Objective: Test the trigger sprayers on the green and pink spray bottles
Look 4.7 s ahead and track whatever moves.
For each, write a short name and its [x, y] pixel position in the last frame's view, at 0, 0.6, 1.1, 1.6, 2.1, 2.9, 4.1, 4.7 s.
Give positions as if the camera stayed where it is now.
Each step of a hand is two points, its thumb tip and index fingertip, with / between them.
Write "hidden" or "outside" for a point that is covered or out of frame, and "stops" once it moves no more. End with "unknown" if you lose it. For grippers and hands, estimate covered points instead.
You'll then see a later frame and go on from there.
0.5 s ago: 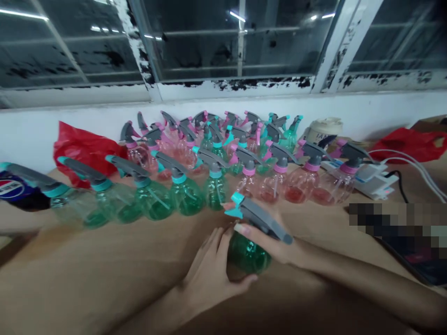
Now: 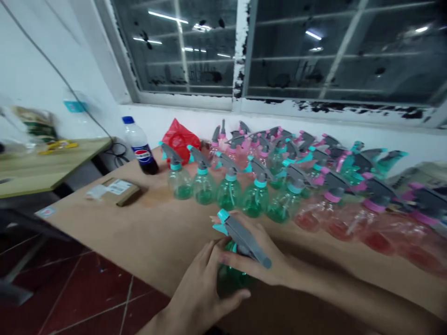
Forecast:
green spray bottle with grey and teal trigger: [236, 259] [154, 209] [156, 182] [158, 175] stops
green spray bottle with grey and teal trigger: [179, 177] [179, 177] [177, 179] [176, 180] [166, 191] [254, 243] [376, 260] [378, 257]
left hand: [245, 294]/[237, 245] [150, 226]/[136, 201] [153, 193]/[145, 178] [156, 186]/[150, 171] [145, 195]/[141, 183] [266, 283]/[251, 228] [320, 274]/[319, 243] [311, 265]/[312, 236]
right hand: [218, 260]/[212, 223] [163, 176]/[167, 167] [165, 158]/[174, 157] [163, 157]/[174, 160] [151, 168]/[162, 171] [258, 243]/[256, 218] [371, 235]/[346, 222] [369, 232]/[362, 228]

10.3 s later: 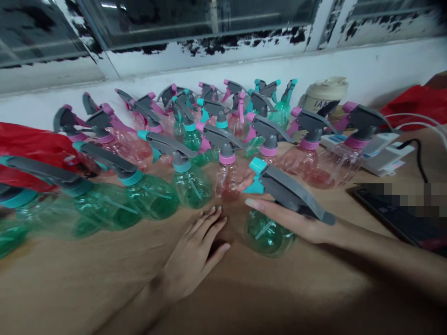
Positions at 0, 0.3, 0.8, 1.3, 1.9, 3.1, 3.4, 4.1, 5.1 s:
green spray bottle with grey and teal trigger: [274, 215] [273, 217] [272, 217] [274, 216] [261, 248] outside outside outside outside
green spray bottle with grey and teal trigger: [46, 209] [46, 209] [46, 209] [46, 209] [46, 209] [46, 209] [51, 223] [16, 234] [71, 295]
left hand: [227, 244]/[228, 220] [227, 244]/[229, 220] [227, 244]/[228, 220] [226, 243]/[228, 221] [238, 272]/[231, 231] outside outside [3, 253]/outside outside
right hand: [248, 205]/[242, 192] [246, 205]/[245, 198] [248, 206]/[239, 186] [249, 214]/[238, 184] [240, 247]/[229, 220] outside outside outside outside/[12, 274]

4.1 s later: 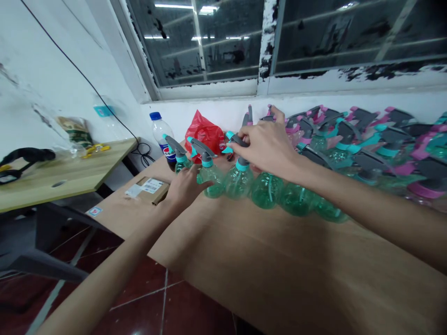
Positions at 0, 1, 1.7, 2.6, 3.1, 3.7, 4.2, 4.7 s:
green spray bottle with grey and teal trigger: [239, 174] [285, 225] [397, 259] outside outside outside outside outside
left hand: [211, 181]/[202, 168] [231, 202]/[219, 190] [434, 313]/[399, 240] outside/[441, 246] [388, 263]/[399, 237] [387, 266]/[385, 242] stops
right hand: [234, 142]/[241, 148] [277, 190]/[292, 196] outside outside outside outside outside outside

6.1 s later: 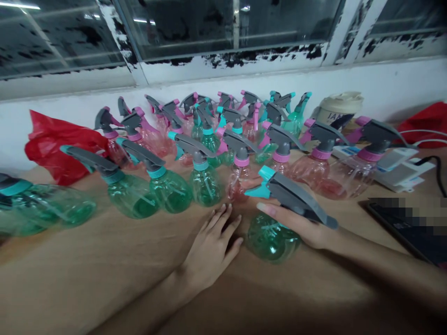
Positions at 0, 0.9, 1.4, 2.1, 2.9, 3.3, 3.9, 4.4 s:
right hand: [260, 210]/[249, 185] [263, 211]/[264, 216] [262, 213]/[250, 199] [261, 209]/[251, 198] [261, 211]/[252, 184] [260, 208]/[253, 203] [263, 204]/[259, 209] [260, 209]/[253, 201]

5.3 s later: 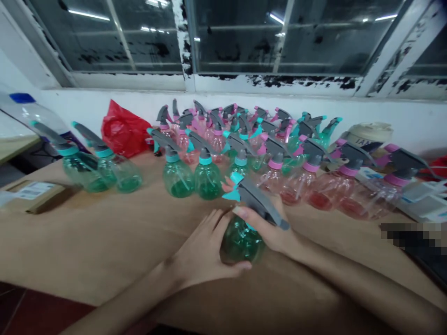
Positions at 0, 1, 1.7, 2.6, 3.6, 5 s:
green spray bottle with grey and teal trigger: [244, 226] [129, 197] [143, 177] [145, 170] stops
green spray bottle with grey and teal trigger: [177, 171] [177, 171] [171, 187] [233, 226] hidden [285, 212]
left hand: [249, 263]/[240, 209] [135, 206]/[120, 188] [144, 183]/[132, 173] [238, 262]/[223, 213] [265, 248]/[265, 212] [250, 226]/[250, 217]
right hand: [234, 211]/[236, 215] [134, 146]/[150, 133] [151, 155]/[166, 160] [219, 206]/[243, 216] unknown

